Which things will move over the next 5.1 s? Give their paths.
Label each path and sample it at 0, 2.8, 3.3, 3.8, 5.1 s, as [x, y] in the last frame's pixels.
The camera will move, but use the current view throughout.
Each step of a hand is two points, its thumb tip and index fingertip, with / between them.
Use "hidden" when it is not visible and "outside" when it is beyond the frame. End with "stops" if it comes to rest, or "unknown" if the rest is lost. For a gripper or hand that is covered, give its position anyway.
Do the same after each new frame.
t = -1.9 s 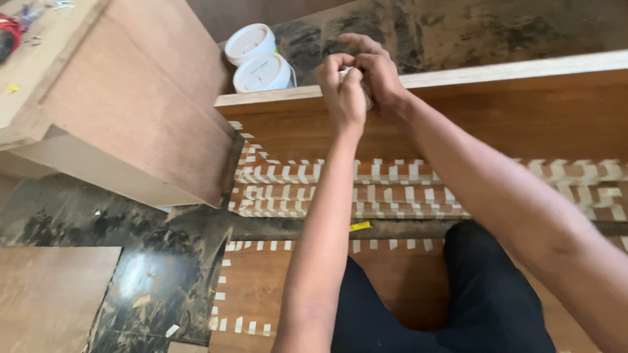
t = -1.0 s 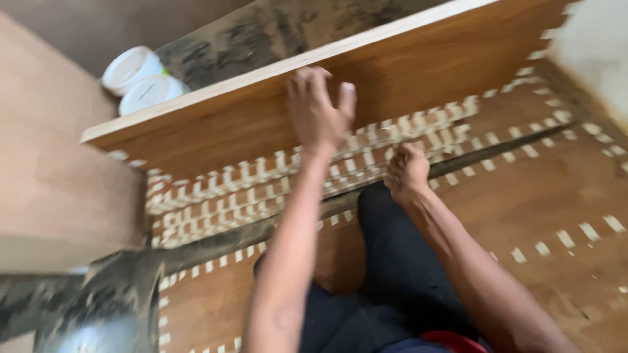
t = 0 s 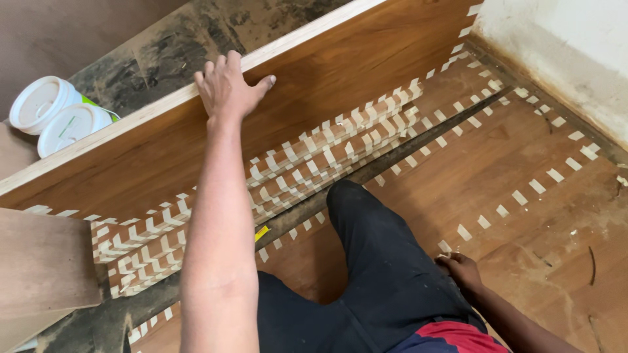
long wood-grain panel with taped edges: [275, 113] [297, 115] [282, 113] [278, 119] [278, 107]
crumpled wad of masking tape: hidden [281, 127] [282, 125] [275, 120] [304, 202]
left hand: [272, 81]/[237, 62] [277, 76]/[258, 80] unknown
right hand: [439, 256]/[437, 257] [269, 123]/[277, 112] [273, 124]/[280, 116] [269, 117]/[277, 103] [532, 301]/[543, 312]

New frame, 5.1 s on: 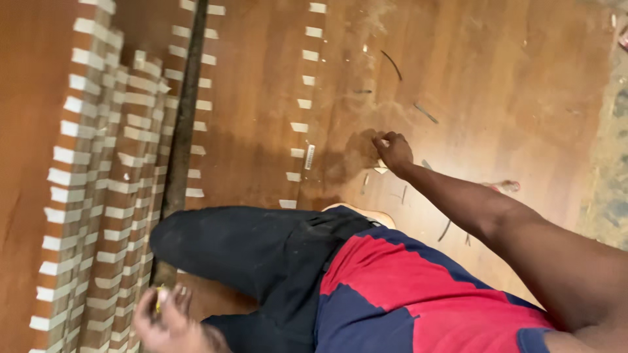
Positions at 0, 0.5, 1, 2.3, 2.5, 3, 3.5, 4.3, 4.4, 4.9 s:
crumpled wad of masking tape: [161, 296] [338, 138] [286, 114] hidden hidden hidden outside outside outside hidden
small brown laminate scraper: hidden hidden hidden hidden [232, 85] outside [8, 252] [18, 253] [14, 255] [22, 267]
left hand: [163, 294]/[154, 294] [338, 107]/[339, 108] [291, 97]/[292, 100] [33, 323]/[13, 342] [46, 310]/[21, 336] [58, 303]/[18, 334] [55, 297]/[17, 326] [49, 298]/[18, 320] [50, 301]/[18, 324] [44, 305]/[11, 327]
right hand: [377, 141]/[387, 139] [371, 121]/[371, 120] [310, 106]/[293, 104] [235, 65]/[233, 55] [226, 93]/[221, 71] [4, 254]/[13, 249] [27, 246]/[25, 247] [22, 252]/[20, 252] [24, 255]/[18, 252] [30, 262]/[29, 263]

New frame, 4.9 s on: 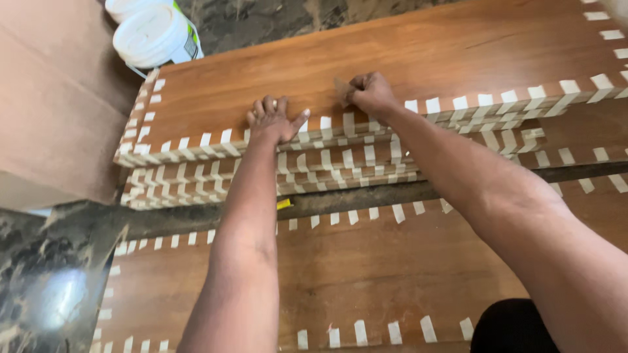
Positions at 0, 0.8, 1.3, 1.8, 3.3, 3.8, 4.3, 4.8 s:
small brown laminate scraper: [343, 92] [337, 86] [336, 88] [341, 86] [321, 100] [329, 94] [336, 90] [342, 85]
strip of masking tape: [348, 124] [348, 124] [348, 124] [348, 124] [348, 124] [348, 124] [323, 126] [323, 123]
left hand: [310, 113]/[286, 97] [302, 112]/[280, 98] [302, 110]/[280, 96] [299, 110]/[279, 95] [306, 116]/[304, 106] [309, 114]/[312, 102] [330, 110]/[329, 107] [332, 112]/[332, 112]
right hand: [349, 96]/[346, 96] [343, 91]/[339, 92] [339, 93]/[337, 93] [339, 93]/[339, 89] [323, 105]/[326, 107] [331, 103]/[331, 98] [348, 85]/[357, 84] [341, 81]/[346, 82]

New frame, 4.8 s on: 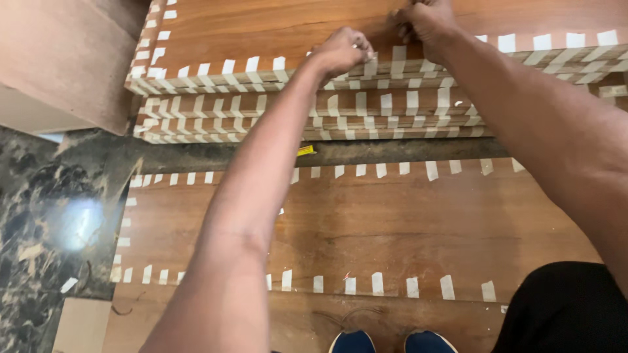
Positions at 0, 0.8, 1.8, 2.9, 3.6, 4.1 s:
small brown laminate scraper: [394, 20] [398, 0] [396, 1] [355, 24] [358, 20] [361, 20]
strip of masking tape: [371, 65] hidden [386, 70] hidden hidden hidden
left hand: [377, 54]/[376, 54] [365, 44]/[366, 50] [357, 56]/[364, 69] [323, 37]/[329, 35] [334, 60]/[334, 43] [342, 58]/[339, 40]
right hand: [393, 14]/[400, 16] [394, 11]/[397, 17] [393, 14]/[397, 16] [360, 36]/[360, 37] [360, 35]/[365, 37] [365, 32]/[365, 32]

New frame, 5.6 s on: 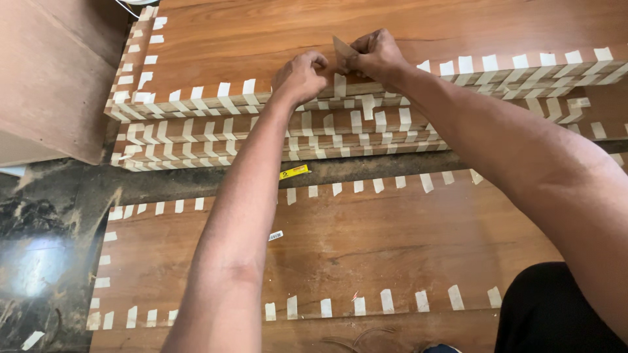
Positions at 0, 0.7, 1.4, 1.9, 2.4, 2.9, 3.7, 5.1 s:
small brown laminate scraper: [342, 53] [359, 32] [360, 48] [334, 44] [319, 48] [317, 54] [320, 46] [326, 34]
strip of masking tape: [339, 85] [339, 86] [341, 94] [345, 102] stops
strip of masking tape: hidden hidden hidden [326, 83] [326, 83] [326, 83] [326, 83] [325, 111]
left hand: [315, 85]/[324, 64] [327, 70]/[331, 70] [340, 95]/[338, 90] [330, 167]/[326, 166] [320, 106]/[316, 107] [313, 92]/[302, 78] [315, 89]/[306, 73] [314, 145]/[310, 153]
right hand: [342, 63]/[344, 63] [358, 38]/[361, 39] [365, 52]/[363, 53] [337, 52]/[337, 46] [320, 58]/[323, 59] [323, 61]/[319, 57] [325, 57]/[326, 58] [326, 43]/[330, 46]

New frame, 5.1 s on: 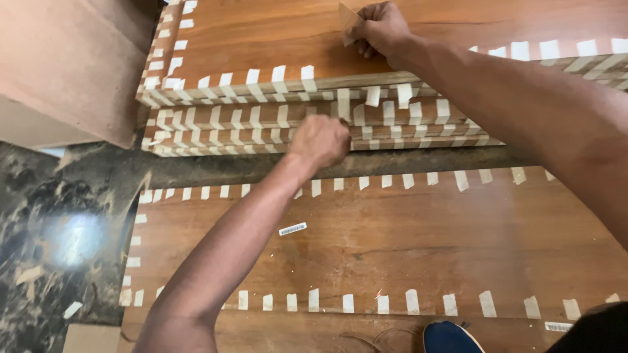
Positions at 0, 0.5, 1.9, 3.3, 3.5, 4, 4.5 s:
small brown laminate scraper: [348, 22] [313, 40] [327, 24] [295, 41] [295, 43] [299, 40] [296, 44]
left hand: [330, 140]/[325, 148] [307, 77]/[298, 67] [294, 63]/[309, 58] [273, 79]/[275, 64] [274, 79]/[279, 63] [282, 76]/[285, 60] [285, 74]/[288, 59]
right hand: [349, 31]/[353, 34] [316, 51]/[319, 53] [325, 35]/[329, 35] [296, 49]/[295, 42] [299, 56]/[297, 53] [302, 52]/[302, 53] [301, 55]/[300, 57]

